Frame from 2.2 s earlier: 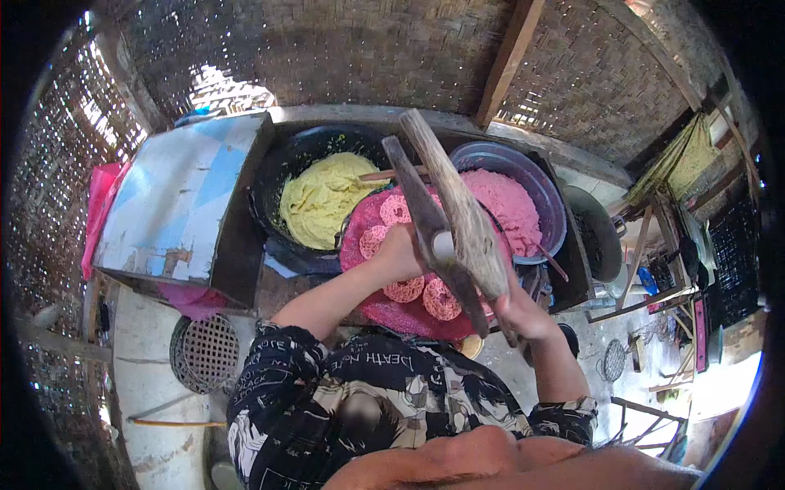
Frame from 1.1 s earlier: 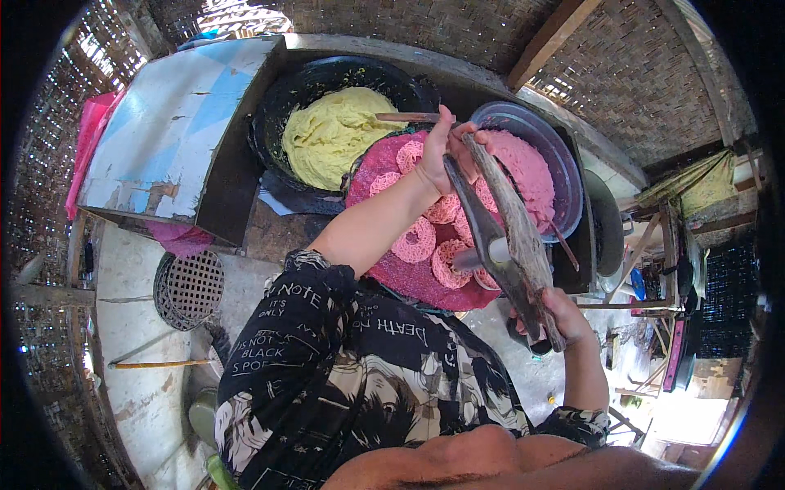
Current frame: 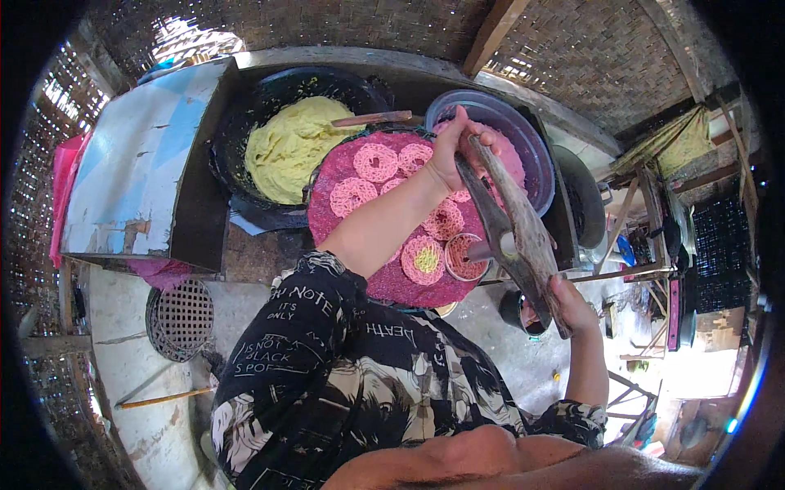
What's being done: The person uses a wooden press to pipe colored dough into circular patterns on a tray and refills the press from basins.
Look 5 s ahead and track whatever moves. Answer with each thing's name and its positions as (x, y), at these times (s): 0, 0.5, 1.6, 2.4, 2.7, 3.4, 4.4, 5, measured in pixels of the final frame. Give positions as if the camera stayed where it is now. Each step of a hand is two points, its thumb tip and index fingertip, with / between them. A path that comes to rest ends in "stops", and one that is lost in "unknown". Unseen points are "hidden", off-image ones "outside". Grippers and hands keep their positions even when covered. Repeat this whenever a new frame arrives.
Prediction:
wooden T-shaped press plunger: (530, 233) (524, 232) (482, 182) (500, 161) (486, 148) (449, 128) (408, 123) (404, 116)
wooden press body with metal barrel: (498, 241) (495, 236) (459, 188) (477, 168) (469, 159) (431, 142) (393, 138) (387, 130)
left hand: (454, 106)/(473, 131) (456, 103)/(472, 131) (394, 62)/(415, 91) (401, 58)/(423, 82) (399, 52)/(417, 77) (347, 41)/(371, 63) (297, 51)/(337, 43) (291, 37)/(335, 24)
right hand: (557, 275)/(529, 293) (542, 277)/(525, 285) (514, 218)/(498, 232) (532, 183)/(522, 211) (522, 179)/(516, 200) (491, 153)/(481, 177) (453, 144)/(447, 163) (448, 148)/(444, 152)

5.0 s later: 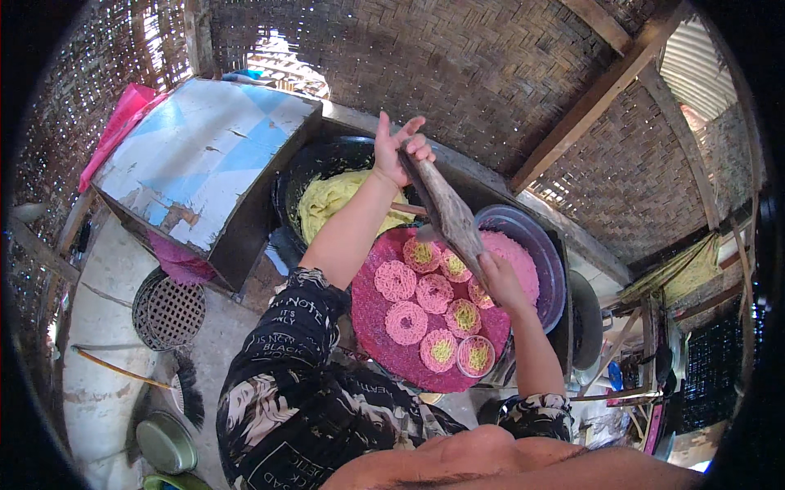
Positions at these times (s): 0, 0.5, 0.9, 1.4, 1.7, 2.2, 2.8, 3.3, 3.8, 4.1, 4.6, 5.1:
wooden T-shaped press plunger: (454, 220) (477, 271) (475, 272) (467, 256) (426, 250) (419, 246) (456, 303) (463, 303) (491, 287) (479, 259) (462, 201) (393, 121)
wooden press body with metal barrel: (437, 228) (459, 281) (458, 281) (445, 261) (410, 261) (405, 257) (439, 312) (444, 311) (472, 299) (460, 269) (444, 204) (377, 136)
left hand: (381, 114)/(423, 119) (407, 159)/(443, 174) (400, 162)/(434, 179) (387, 118)/(441, 128) (341, 143)/(383, 153) (337, 142)/(379, 152) (382, 179)/(422, 201) (401, 171)/(429, 203) (441, 255)/(438, 281) (423, 236)/(422, 260) (352, 217)/(336, 196) (377, 144)/(369, 132)
right hand: (482, 257)/(475, 259) (504, 301)/(493, 314) (500, 303)/(493, 313) (490, 295)/(481, 297) (462, 281)/(456, 292) (455, 281)/(454, 283) (488, 335)/(477, 346) (493, 334)/(484, 349) (518, 330)/(492, 361) (509, 301)/(486, 330) (484, 242)/(458, 269) (396, 145)/(417, 117)

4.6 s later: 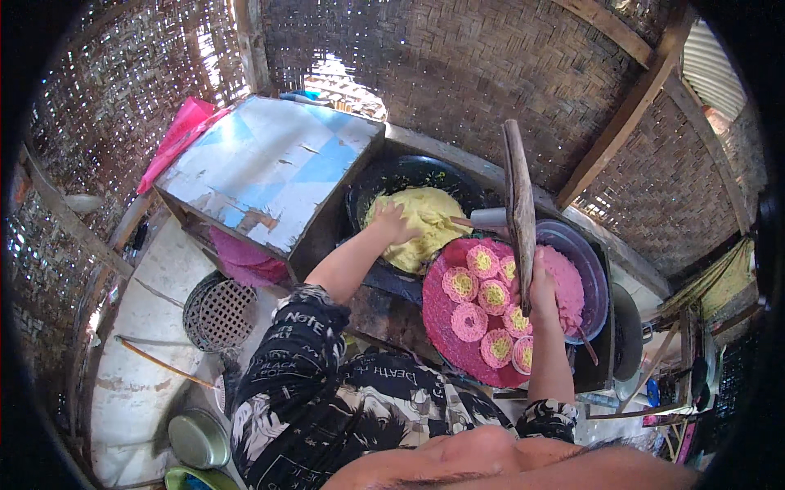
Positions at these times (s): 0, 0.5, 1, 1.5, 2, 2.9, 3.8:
wooden T-shaped press plunger: (522, 216) (469, 144) (419, 172) (433, 216) (455, 211) (369, 171) (367, 170)
wooden press body with metal barrel: (507, 218) (455, 156) (384, 215) (390, 219) (350, 200) (328, 177) (340, 163)
white plastic tube insert: hidden hidden hidden (399, 227) (360, 204) (328, 172) (337, 145)
left hand: (422, 229)/(406, 210) (452, 163)/(445, 153) (374, 206)/(380, 191) (369, 213)/(376, 202) (333, 198)/(338, 187) (355, 187)/(354, 161) (355, 154)/(351, 149)
right hand: (541, 252)/(517, 276) (473, 165)/(488, 142) (409, 168)/(433, 121) (445, 186)/(467, 148) (473, 175)/(491, 137) (467, 242)/(484, 243) (360, 184)/(357, 193)

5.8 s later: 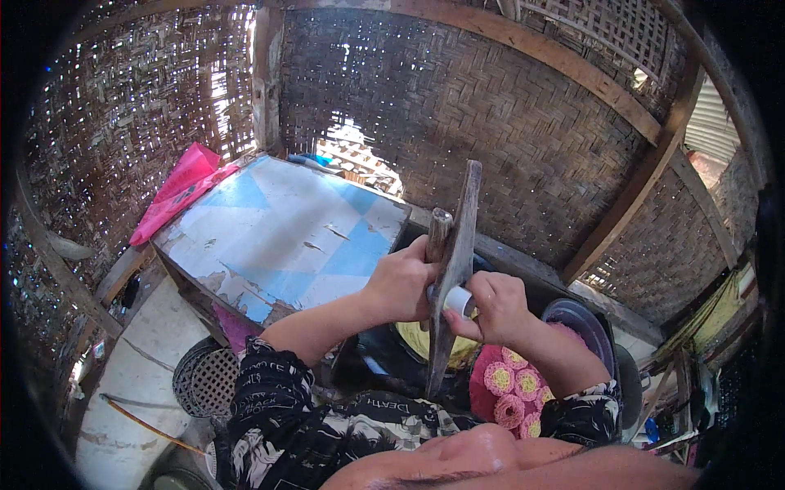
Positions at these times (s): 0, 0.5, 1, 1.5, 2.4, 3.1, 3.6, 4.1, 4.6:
wooden T-shaped press plunger: (438, 239) (452, 251) (435, 257) (357, 315) (269, 368) (347, 354) (401, 259) (387, 249) (390, 267)
wooden press body with metal barrel: (451, 284) (460, 302) (448, 302) (271, 283) (189, 354) (260, 322) (287, 286) (301, 294) (290, 291)
white plastic tube insert: (459, 301) (472, 319) (500, 333) (499, 267) (342, 292) (339, 300) stops
left hand: (438, 300)/(458, 263) (447, 306)/(463, 282) (434, 296)/(441, 265) (325, 299)/(301, 284) (222, 362)/(215, 350) (302, 341)/(293, 324) (280, 300)/(278, 280) (296, 297)/(284, 257) (347, 333)/(347, 278)
right hand: (446, 318)/(470, 293) (463, 336)/(487, 318) (511, 350)/(527, 339) (529, 270)/(514, 279) (341, 291)/(355, 281) (397, 334)/(326, 369) (400, 288)/(398, 233) (390, 274)/(381, 230) (398, 288)/(387, 251)

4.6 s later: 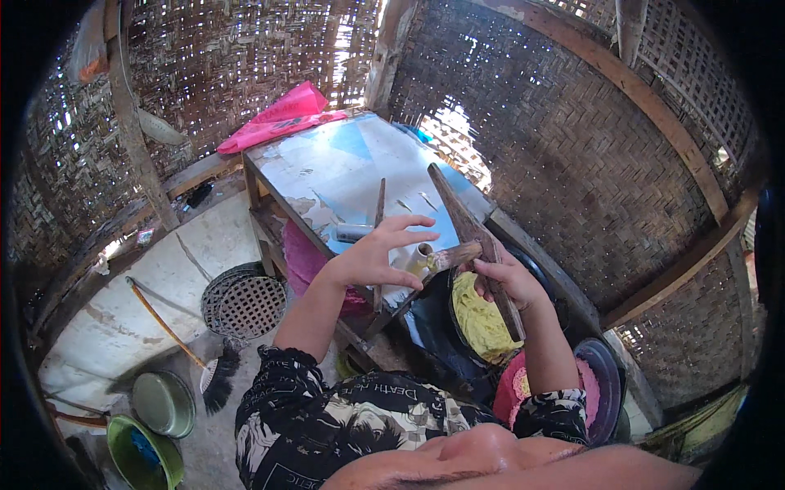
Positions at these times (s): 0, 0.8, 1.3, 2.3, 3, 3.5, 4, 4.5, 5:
wooden T-shaped press plunger: (475, 245) (452, 281) (408, 290) (395, 298) (338, 318) (355, 300) (327, 326) (349, 323) (358, 313)
left hand: (419, 289)/(437, 239) (381, 371)/(406, 330) (348, 392)/(363, 337) (281, 309)/(257, 278) (357, 370)/(359, 345) (304, 352)/(290, 324) (356, 361)/(344, 332) (375, 352)/(366, 357) (354, 342)/(356, 340)
right hand: (477, 264)/(475, 231) (459, 317)/(463, 259) (425, 327)/(421, 269) (410, 331)/(400, 274) (384, 351)/(350, 305) (381, 331)/(362, 279) (369, 353)/(336, 311) (366, 362)/(352, 302) (372, 347)/(361, 290)

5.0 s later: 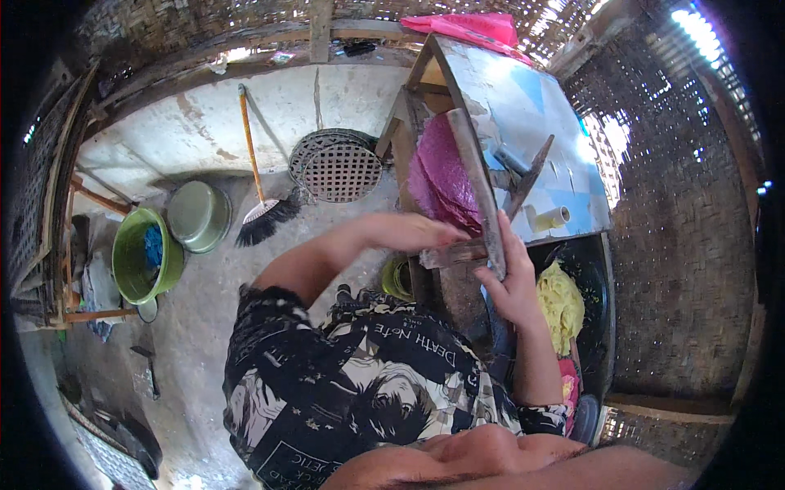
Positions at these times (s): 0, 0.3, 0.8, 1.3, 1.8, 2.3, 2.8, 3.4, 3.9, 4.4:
wooden T-shaped press plunger: (487, 233) (498, 240) (486, 243) (481, 251) (480, 255) (480, 256) (480, 254) (629, 237) (608, 223) (605, 222)
left hand: (454, 256)/(450, 257) (429, 197)/(431, 213) (471, 268)/(484, 236) (461, 292)/(475, 268) (447, 307)/(464, 281) (440, 316)/(453, 292) (441, 308)/(449, 291) (357, 255)/(356, 250) (339, 262)/(339, 259) (354, 258)/(352, 251)
right hand: (476, 272)/(503, 214) (514, 248)/(494, 236) (513, 245)/(477, 255) (509, 254)/(473, 266) (505, 262)/(475, 264) (500, 270)/(475, 265) (493, 272)/(480, 247) (624, 248)/(647, 228) (596, 231)/(627, 206) (594, 230)/(624, 201)

